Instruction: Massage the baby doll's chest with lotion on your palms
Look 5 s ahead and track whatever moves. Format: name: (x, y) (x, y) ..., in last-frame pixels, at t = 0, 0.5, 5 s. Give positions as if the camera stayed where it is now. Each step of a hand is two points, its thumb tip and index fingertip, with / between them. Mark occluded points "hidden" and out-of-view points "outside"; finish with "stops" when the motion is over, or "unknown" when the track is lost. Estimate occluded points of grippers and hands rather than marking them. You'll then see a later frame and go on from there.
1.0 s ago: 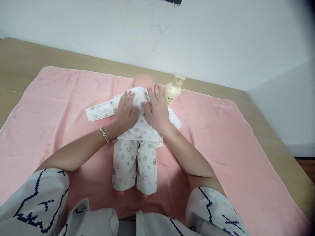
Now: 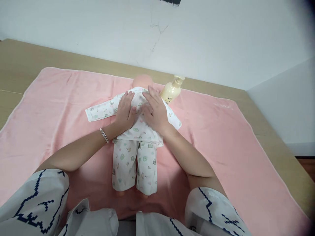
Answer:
baby doll in white patterned pajamas: (138, 129) (138, 129) (134, 134)
left hand: (135, 109)/(135, 93) (139, 107)/(136, 95) (135, 100)/(153, 84)
right hand: (143, 105)/(138, 94) (140, 106)/(135, 97) (111, 184)/(134, 121)

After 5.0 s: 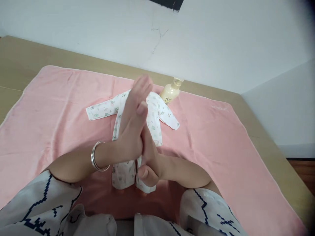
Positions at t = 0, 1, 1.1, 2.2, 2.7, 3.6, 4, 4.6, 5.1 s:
left hand: (143, 96)/(158, 82) (132, 90)/(138, 91) (132, 91)/(137, 91) (134, 99)/(138, 95) (138, 104)/(138, 93) (139, 104)/(140, 99) (140, 102)/(141, 96) (140, 104)/(140, 96) (139, 105)/(140, 100)
right hand: (114, 179)/(139, 117) (137, 108)/(135, 96) (137, 108)/(132, 97) (141, 100)/(140, 93) (145, 102)/(148, 91) (143, 104)/(145, 94) (144, 101)/(146, 91) (143, 103)/(146, 92) (143, 104)/(145, 101)

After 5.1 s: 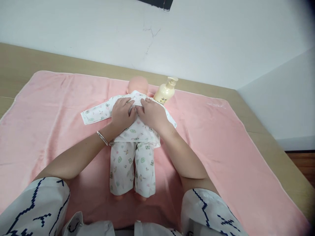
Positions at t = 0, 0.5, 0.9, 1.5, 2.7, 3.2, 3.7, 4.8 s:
left hand: (134, 107)/(135, 102) (134, 105)/(134, 96) (133, 106)/(132, 95) (134, 105)/(136, 97) (133, 106)/(132, 98) (133, 106)/(131, 96) (133, 106)/(132, 96) (133, 106)/(134, 100)
right hand: (138, 107)/(140, 102) (137, 105)/(142, 94) (137, 105)/(141, 93) stops

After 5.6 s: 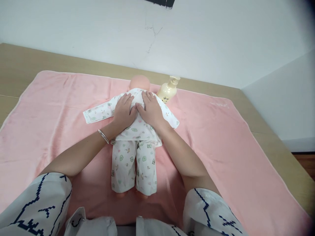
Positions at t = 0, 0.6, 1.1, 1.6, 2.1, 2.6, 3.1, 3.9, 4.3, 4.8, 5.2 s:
left hand: (134, 105)/(135, 98) (135, 105)/(137, 98) (133, 106)/(135, 100) (134, 105)/(132, 96) (133, 107)/(135, 103) (133, 107)/(136, 103) (134, 107)/(137, 100) (134, 107)/(136, 101) (137, 106)/(131, 91) (135, 106)/(134, 96) (136, 104)/(134, 94)
right hand: (138, 104)/(142, 92) (139, 106)/(141, 93) (138, 106)/(142, 96) (138, 105)/(144, 93) (138, 109)/(142, 99) (139, 109)/(142, 100) (138, 107)/(140, 98) (140, 108)/(140, 100) (140, 104)/(149, 90) (139, 103)/(137, 93) (140, 103)/(134, 96)

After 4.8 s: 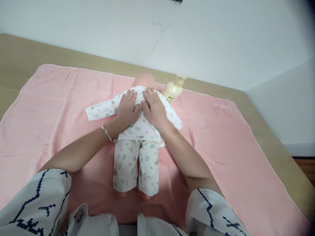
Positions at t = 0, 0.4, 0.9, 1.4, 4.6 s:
left hand: (139, 105)/(139, 94) (141, 102)/(139, 91) (170, 72)/(173, 71) (155, 77)/(168, 79) (168, 125)/(172, 95)
right hand: (144, 101)/(142, 91) (145, 101)/(139, 94) (181, 80)/(180, 66) (173, 86)/(172, 72) unknown

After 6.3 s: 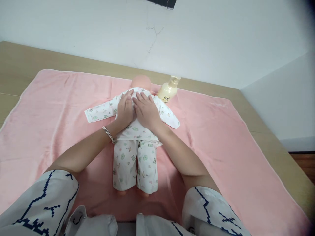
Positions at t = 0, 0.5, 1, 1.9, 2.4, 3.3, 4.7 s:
left hand: (129, 96)/(134, 92) (137, 100)/(140, 95) (137, 101)/(136, 93) (139, 103)/(140, 100) (139, 103)/(140, 99) (139, 103)/(140, 101) (138, 103)/(139, 96)
right hand: (137, 105)/(134, 98) (138, 106)/(139, 96) (143, 103)/(146, 94) (143, 105)/(143, 97) (143, 104)/(143, 95) (143, 104)/(142, 101) (142, 104)/(143, 94)

